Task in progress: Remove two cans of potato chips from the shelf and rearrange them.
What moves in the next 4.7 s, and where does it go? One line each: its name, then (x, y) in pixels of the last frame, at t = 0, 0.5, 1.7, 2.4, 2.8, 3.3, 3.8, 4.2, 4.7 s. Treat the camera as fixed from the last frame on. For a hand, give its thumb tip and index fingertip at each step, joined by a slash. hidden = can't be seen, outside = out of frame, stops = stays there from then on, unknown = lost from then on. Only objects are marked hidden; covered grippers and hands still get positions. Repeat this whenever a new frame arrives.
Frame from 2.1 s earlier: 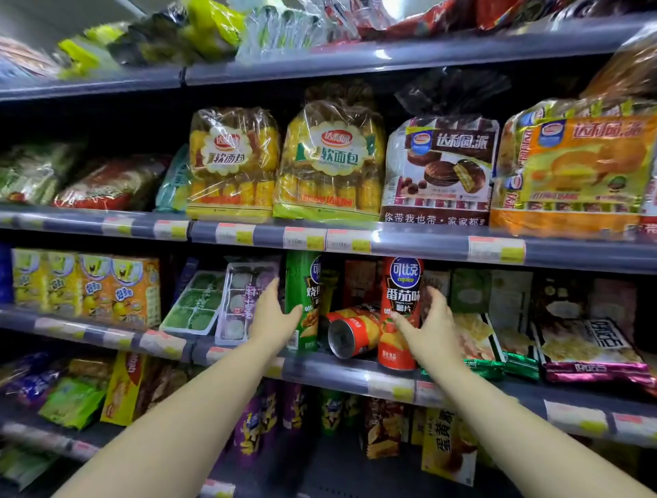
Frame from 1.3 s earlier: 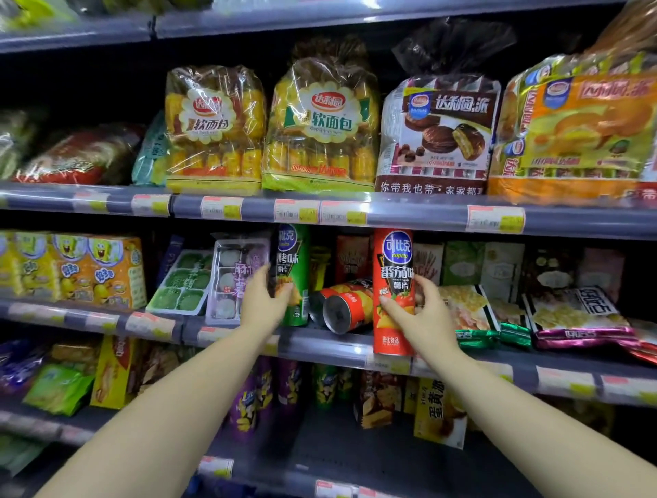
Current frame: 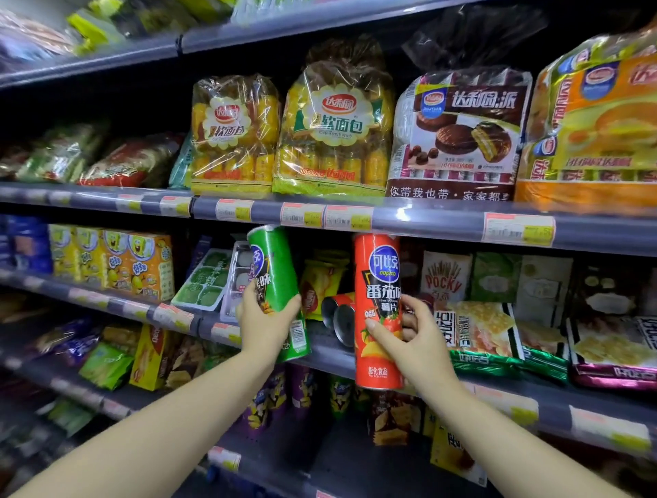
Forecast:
green Copico chip can: (278, 293) (173, 349) outside outside outside outside outside outside outside
red Copico tomato chip can: (378, 311) (278, 340) outside outside outside outside outside outside outside
left hand: (298, 296)/(261, 278) (198, 352)/(148, 326) outside outside outside outside outside outside outside
right hand: (367, 325)/(394, 297) (261, 364)/(287, 327) outside outside outside outside outside outside outside

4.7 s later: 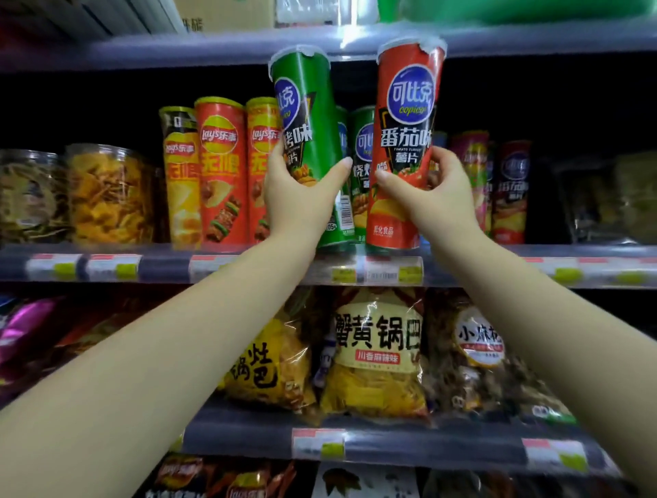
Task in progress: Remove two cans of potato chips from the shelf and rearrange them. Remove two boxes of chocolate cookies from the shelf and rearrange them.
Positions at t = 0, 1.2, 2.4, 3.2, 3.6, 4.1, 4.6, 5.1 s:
green Copico chip can: (312, 149) (327, 168) (341, 194) hidden hidden hidden hidden hidden
red Copico tomato chip can: (403, 144) (377, 171) (384, 183) hidden hidden hidden hidden hidden
left hand: (349, 159)/(283, 131) (351, 211)/(302, 165) (528, 395)/(529, 359) outside outside outside outside outside
right hand: (377, 172)/(415, 145) (359, 198)/(395, 181) (592, 391)/(611, 365) outside outside outside outside outside

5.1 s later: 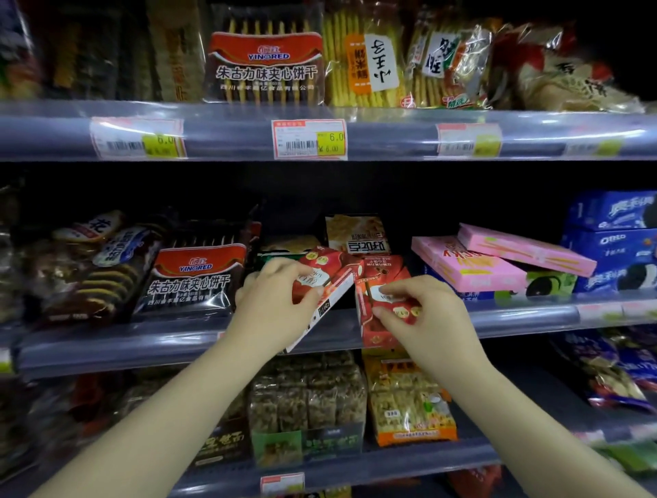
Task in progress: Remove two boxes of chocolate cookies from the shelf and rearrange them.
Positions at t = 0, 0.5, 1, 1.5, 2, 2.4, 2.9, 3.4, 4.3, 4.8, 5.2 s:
red Pejoy chocolate cookie box: (316, 293) (306, 300) (318, 284) (422, 366) outside outside outside outside outside outside outside
red Pejoy chocolate cookie box: (382, 302) (378, 312) (412, 292) (540, 414) outside outside outside outside outside outside outside
left hand: (321, 284)/(314, 268) (315, 295)/(285, 246) (311, 269)/(288, 234) (419, 355)/(402, 306) outside outside outside outside outside outside outside
right hand: (377, 308)/(380, 290) (370, 330)/(416, 272) (415, 301)/(430, 268) (547, 436)/(571, 392) outside unknown

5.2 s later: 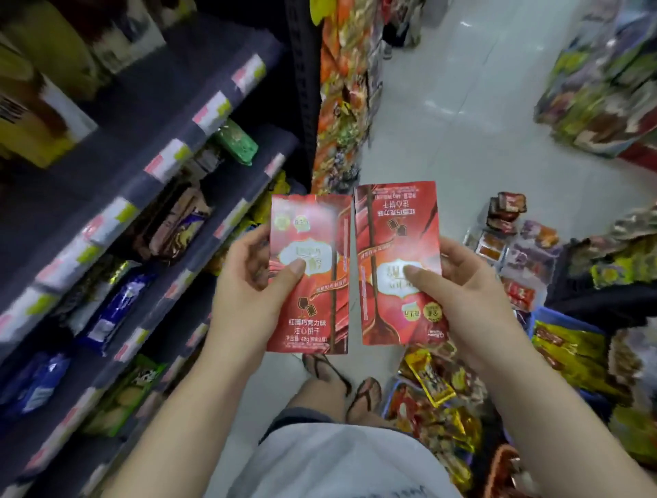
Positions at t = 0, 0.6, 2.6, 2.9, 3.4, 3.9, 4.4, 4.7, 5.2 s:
red Pejoy chocolate cookie box: (309, 273) outside hidden hidden hidden hidden hidden hidden hidden
red Pejoy chocolate cookie box: (400, 263) outside hidden hidden hidden hidden hidden hidden hidden
left hand: (298, 262)/(275, 227) outside unknown
right hand: (407, 269)/(412, 238) outside unknown

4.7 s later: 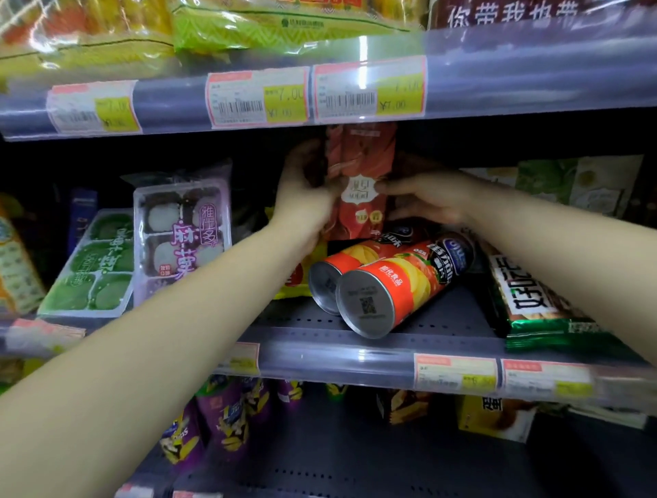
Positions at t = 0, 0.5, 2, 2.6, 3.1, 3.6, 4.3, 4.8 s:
red Pejoy chocolate cookie box: (359, 182) (348, 179) (364, 211) (376, 205) (395, 208) (402, 207) (420, 213) (418, 212)
left hand: (341, 184)/(319, 152) (335, 189)/(320, 163) (351, 214)/(346, 189) (365, 205)/(364, 184) (383, 208)/(384, 185) (387, 206)/(387, 193) (404, 220)/(398, 207) (405, 204)/(390, 157)
right hand: (371, 192)/(361, 168) (364, 192)/(371, 162) (372, 224)/(374, 198) (384, 216)/(386, 193) (404, 219)/(401, 198) (415, 218)/(414, 201) (425, 221)/(441, 185) (439, 191)/(438, 173)

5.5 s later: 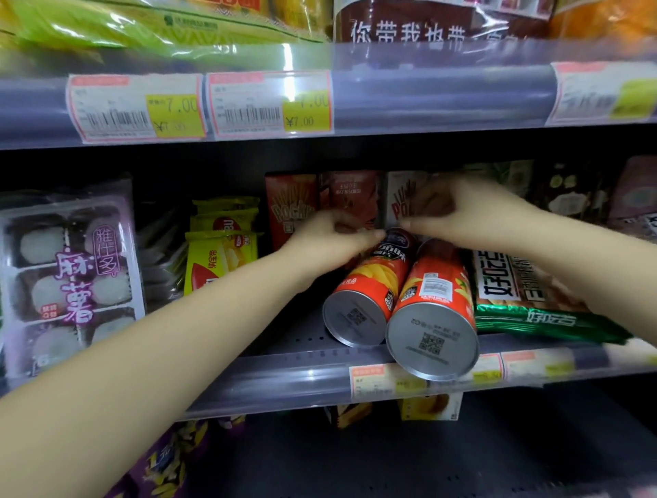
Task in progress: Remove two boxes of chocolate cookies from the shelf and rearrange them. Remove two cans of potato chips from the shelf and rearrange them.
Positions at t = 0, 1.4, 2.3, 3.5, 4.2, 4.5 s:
red Copico tomato chip can: (372, 285) (292, 305) (233, 355) hidden hidden hidden
red Copico tomato chip can: (434, 305) (400, 314) (323, 341) hidden hidden hidden
left hand: (383, 234)/(365, 229) (314, 298)/(301, 257) (217, 404)/(192, 325) unknown
right hand: (396, 226)/(409, 211) (354, 277)/(381, 267) (305, 382)/(307, 303) unknown

